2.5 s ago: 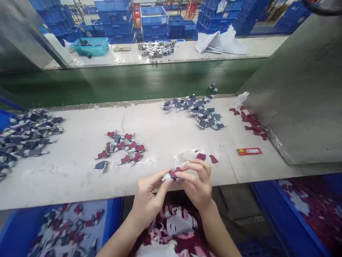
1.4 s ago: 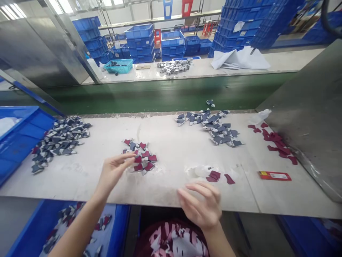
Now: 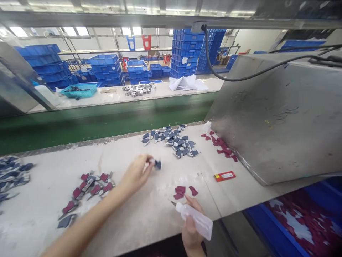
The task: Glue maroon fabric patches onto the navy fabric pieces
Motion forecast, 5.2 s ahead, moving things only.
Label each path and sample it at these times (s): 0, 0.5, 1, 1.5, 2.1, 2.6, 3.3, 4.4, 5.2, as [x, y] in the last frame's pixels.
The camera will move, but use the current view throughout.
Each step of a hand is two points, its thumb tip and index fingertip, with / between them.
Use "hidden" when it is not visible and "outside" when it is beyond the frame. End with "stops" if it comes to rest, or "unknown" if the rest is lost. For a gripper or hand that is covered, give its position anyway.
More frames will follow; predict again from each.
clear plastic glue bottle: [186, 215] [175, 211] [174, 209] [176, 209] [175, 212] [169, 210] [178, 211] [164, 189] [164, 189]
navy and white fabric piece: [156, 164] [146, 201] [147, 202] [147, 202] [146, 203] [145, 202] [146, 202] [147, 202] [148, 211]
maroon fabric patch: hidden hidden hidden hidden hidden hidden [175, 196] [179, 194] [157, 214]
left hand: [153, 159]/[154, 159] [145, 204]/[150, 197] [145, 204]/[150, 199] [145, 205]/[149, 199] [145, 204]/[149, 199] [145, 205]/[150, 199] [145, 205]/[149, 199] [144, 203]/[148, 197] [150, 213]/[151, 203]

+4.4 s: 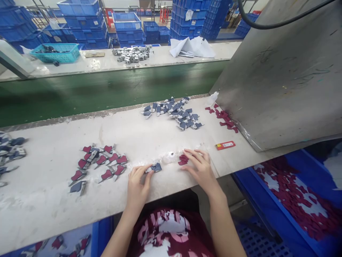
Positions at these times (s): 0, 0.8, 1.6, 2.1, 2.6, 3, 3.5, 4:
navy and white fabric piece: [156, 168] [161, 173] [157, 175] [159, 179] [160, 180] [160, 178] [159, 182] [158, 185]
maroon fabric patch: [183, 162] [165, 177] [163, 174] [163, 182] [165, 184] [165, 180] [163, 179] [162, 182]
left hand: [151, 170]/[153, 165] [158, 177]/[158, 169] [161, 178]/[157, 170] [164, 182]/[160, 175] [165, 186]/[161, 178] [162, 183]/[159, 176] [158, 185]/[160, 175] [161, 188]/[161, 180]
right hand: [180, 165]/[180, 153] [169, 178]/[165, 174] [164, 178]/[164, 181] [165, 179]/[160, 177] [167, 179]/[161, 175] [163, 179]/[159, 172] [163, 181]/[164, 168] [167, 181]/[156, 187]

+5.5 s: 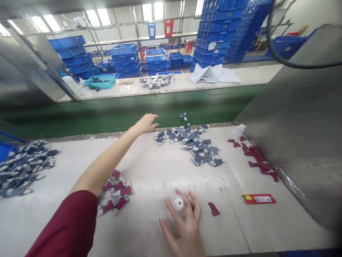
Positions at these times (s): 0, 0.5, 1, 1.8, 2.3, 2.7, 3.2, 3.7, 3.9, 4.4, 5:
clear plastic glue bottle: [177, 204] [188, 232] [211, 247] [185, 228] [183, 225] [185, 230] [181, 233] [176, 230] [179, 232] [191, 238] [167, 196]
navy and white fabric piece: [183, 116] [171, 145] [149, 198] [157, 209] stops
left hand: [158, 124]/[159, 117] [173, 117]/[177, 117] [152, 198]/[151, 193] [154, 209]/[157, 205] stops
right hand: [166, 216]/[164, 201] [176, 226]/[180, 225] [195, 236]/[199, 224] [174, 221]/[177, 214] [173, 219]/[177, 211] [176, 222]/[179, 216] [171, 226]/[174, 218] [168, 223]/[169, 216] [172, 223]/[172, 218] [181, 227]/[186, 219] [163, 203]/[177, 192]

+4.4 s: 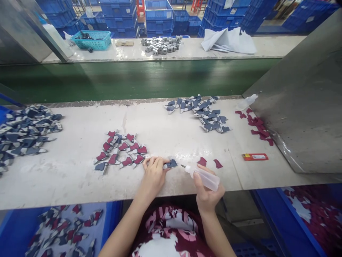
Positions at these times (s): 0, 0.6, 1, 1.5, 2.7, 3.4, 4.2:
clear plastic glue bottle: [205, 178] [182, 152] [180, 153] stops
navy and white fabric piece: [170, 163] [170, 163] [170, 164] [175, 168] [180, 157] [185, 169] [197, 182]
maroon fabric patch: [202, 161] [202, 161] [202, 161] [189, 163] [180, 159] [190, 168] [197, 174]
left hand: [166, 165]/[168, 164] [166, 165]/[168, 163] [167, 165]/[169, 163] [172, 170]/[171, 166] [184, 162]/[180, 155] [189, 173]/[190, 164] [195, 188]/[200, 175]
right hand: [195, 173]/[198, 168] [178, 158]/[189, 150] [203, 157]/[204, 158] [191, 162]/[192, 166] [186, 160]/[185, 158] [193, 171]/[189, 164] [205, 188]/[197, 170]

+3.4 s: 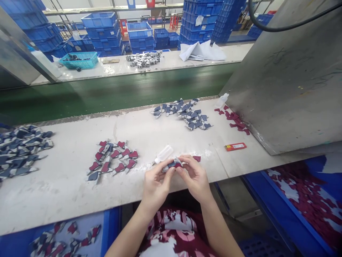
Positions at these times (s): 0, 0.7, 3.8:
navy and white fabric piece: [171, 165] [182, 174] hidden
maroon fabric patch: [178, 165] [186, 173] hidden
left hand: [174, 168]/[175, 160] [180, 180]/[183, 168] [291, 173]/[273, 164]
right hand: [177, 166]/[174, 160] [188, 178]/[182, 165] outside/[326, 170]

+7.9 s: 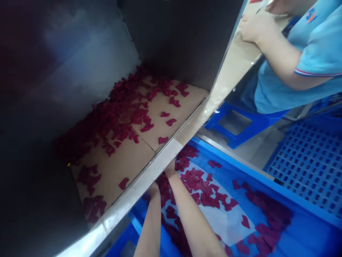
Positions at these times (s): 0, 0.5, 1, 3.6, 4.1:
handful of maroon patches: hidden [174, 200] [168, 179] hidden hidden
handful of maroon patches: hidden hidden hidden [171, 192] [131, 203]

